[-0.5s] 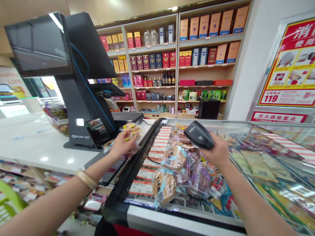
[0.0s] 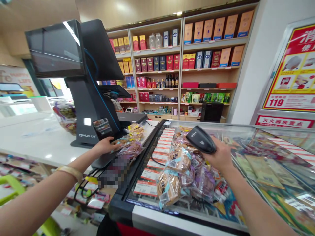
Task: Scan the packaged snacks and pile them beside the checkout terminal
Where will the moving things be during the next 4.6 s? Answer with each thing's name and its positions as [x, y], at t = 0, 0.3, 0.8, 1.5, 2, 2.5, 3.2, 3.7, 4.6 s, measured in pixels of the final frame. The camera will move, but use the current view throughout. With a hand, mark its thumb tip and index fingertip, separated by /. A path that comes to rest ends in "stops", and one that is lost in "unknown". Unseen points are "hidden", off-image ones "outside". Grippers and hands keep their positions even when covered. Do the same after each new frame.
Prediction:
black barcode scanner: [201, 140] [201, 140] [200, 140] [191, 145] [213, 130] [214, 130] [209, 134] [208, 134] [192, 145]
blue-trimmed wrapped pastry: [120, 142] [120, 141] [120, 138] [163, 124] [174, 128] [188, 136] [185, 137] [185, 137] hidden
yellow-trimmed wrapped pastry: [135, 130] [135, 130] [135, 130] [135, 130] [135, 130] [135, 130] [135, 131] [136, 126] [167, 127]
left hand: [122, 144]/[114, 139] [123, 145]/[114, 136] [119, 136]/[113, 134] [164, 131]/[153, 126] [171, 129]/[163, 127] [186, 130]/[182, 131] [136, 128]/[123, 127] [139, 130]/[129, 126] [166, 123]/[159, 120]
right hand: [200, 147]/[204, 146] [201, 148]/[204, 147] [200, 148]/[202, 146] [197, 153]/[194, 148] [210, 139]/[212, 139] [212, 138]/[215, 139] [207, 142]/[211, 143] [206, 142]/[211, 142] [197, 154]/[195, 149]

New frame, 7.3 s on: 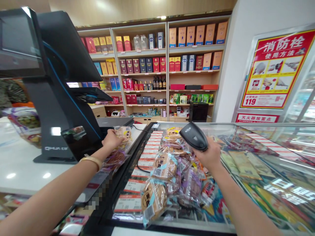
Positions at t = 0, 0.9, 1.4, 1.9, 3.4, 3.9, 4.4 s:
black barcode scanner: [194, 136] [178, 148] [188, 138] [194, 135] [190, 139] stops
yellow-trimmed wrapped pastry: hidden [151, 130] [160, 140] [174, 158] [171, 163] stops
purple wrapped pastry: [117, 157] [117, 157] [117, 157] [117, 157] [118, 156] [119, 157] [118, 140]
right hand: [194, 144]/[196, 145] [183, 157]/[182, 153] [189, 148]/[189, 145] [194, 144]/[195, 144] [190, 148]/[192, 147] stops

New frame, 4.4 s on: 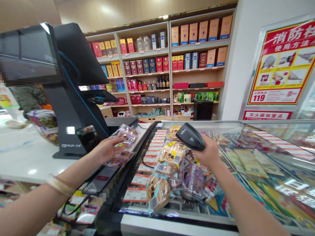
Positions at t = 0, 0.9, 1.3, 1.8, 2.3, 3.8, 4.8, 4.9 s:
black barcode scanner: [190, 136] [185, 141] [199, 131] [197, 132] [196, 133] [185, 142] [207, 127] [206, 128]
purple wrapped pastry: [125, 137] [153, 133] [173, 145] [174, 144] [175, 150] stops
purple wrapped pastry: [120, 158] [120, 158] [120, 158] [120, 158] [123, 156] [157, 129] [177, 131] [177, 132]
left hand: [125, 140]/[122, 137] [149, 136]/[148, 134] [165, 145]/[166, 145] [169, 145]/[162, 144] [129, 155]/[122, 149] [158, 136]/[153, 125] [176, 130]/[173, 127] [176, 130]/[173, 127]
right hand: [192, 145]/[194, 144] [188, 149]/[188, 147] [198, 140]/[200, 140] [197, 141]/[200, 141] [195, 142]/[198, 142] [187, 150]/[187, 147] [201, 135]/[204, 139] [201, 136]/[204, 138]

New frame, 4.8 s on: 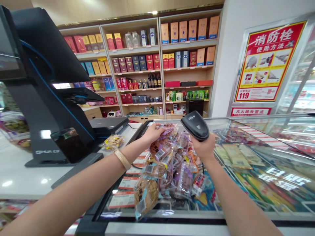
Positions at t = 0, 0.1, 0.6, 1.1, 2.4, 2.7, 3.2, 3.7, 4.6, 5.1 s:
black barcode scanner: [195, 125] [195, 126] [195, 126] [195, 127] [188, 130] [176, 139] [171, 144] [201, 124] [198, 126] [191, 130]
yellow-trimmed wrapped pastry: [113, 142] [113, 142] [113, 142] [113, 142] [117, 139] [131, 133] [139, 133] [165, 124] [167, 127] [167, 127]
left hand: [165, 129]/[163, 126] [166, 129]/[163, 126] [163, 140]/[162, 128] [170, 146]/[167, 132] [120, 145]/[112, 133] [131, 143]/[130, 122] [138, 143]/[141, 119] [167, 132]/[162, 119] [118, 140]/[107, 134] [119, 148]/[109, 140]
right hand: [190, 134]/[193, 137] [190, 134]/[193, 136] [190, 134]/[194, 137] [190, 135]/[194, 137] [186, 139]/[190, 140] [179, 148]/[179, 145] [176, 151]/[175, 148] [193, 131]/[196, 134] [191, 133]/[194, 135] [185, 138]/[189, 139]

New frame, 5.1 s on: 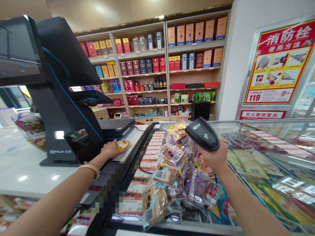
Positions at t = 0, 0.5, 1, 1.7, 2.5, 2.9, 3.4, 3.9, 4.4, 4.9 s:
black barcode scanner: [202, 134] [199, 135] [179, 150] [184, 145] [219, 126] [214, 127] [214, 128] [209, 133] [207, 134] [185, 158]
yellow-trimmed wrapped pastry: [123, 144] [126, 140] [145, 142] [154, 136] [174, 118] [182, 124] [179, 126] stops
blue-trimmed wrapped pastry: hidden hidden hidden [123, 148] [123, 148] [123, 148] [123, 148] [122, 145] [124, 130] [145, 136]
left hand: [126, 149]/[117, 141] [126, 148]/[121, 133] [137, 151]/[145, 131] [153, 145]/[146, 126] [177, 128]/[167, 113] [185, 126]/[175, 116] [136, 118]/[135, 118] [128, 147]/[118, 146] [128, 134]/[127, 133] [146, 142]/[145, 138]
right hand: [196, 143]/[201, 143] [196, 145]/[198, 143] [186, 158]/[184, 153] [186, 155]/[186, 152] [209, 132]/[210, 132] [206, 134]/[208, 134] [205, 135]/[208, 133] [201, 140]/[204, 142] [200, 141]/[203, 142] [187, 166]/[189, 167]

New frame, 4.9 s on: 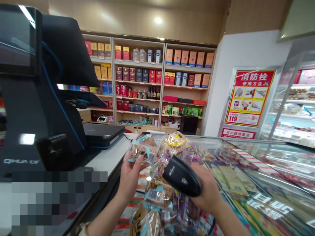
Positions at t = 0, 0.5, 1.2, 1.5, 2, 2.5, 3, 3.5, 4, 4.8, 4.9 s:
black barcode scanner: [182, 176] [190, 176] [207, 156] [206, 155] [203, 156] [208, 153] [206, 154] [207, 154] [211, 158] [204, 167] [203, 169]
blue-trimmed wrapped pastry: [144, 149] [148, 155] [174, 195] [190, 232] outside outside outside outside outside [138, 154] [136, 154]
left hand: [143, 155]/[140, 151] [146, 161]/[144, 156] [165, 180]/[166, 169] [192, 228]/[196, 215] [176, 214]/[188, 209] [138, 159]/[140, 156] [144, 162]/[145, 158] [180, 234]/[193, 209] outside/[206, 232] [134, 157]/[135, 155] [134, 158]/[134, 156]
right hand: [184, 184]/[187, 186] [189, 184]/[189, 179] [201, 164]/[203, 162] [200, 163]/[204, 162] [199, 163]/[202, 162] [203, 160]/[207, 163] [199, 162]/[205, 160] [200, 162]/[206, 160] [203, 163]/[209, 167] unknown

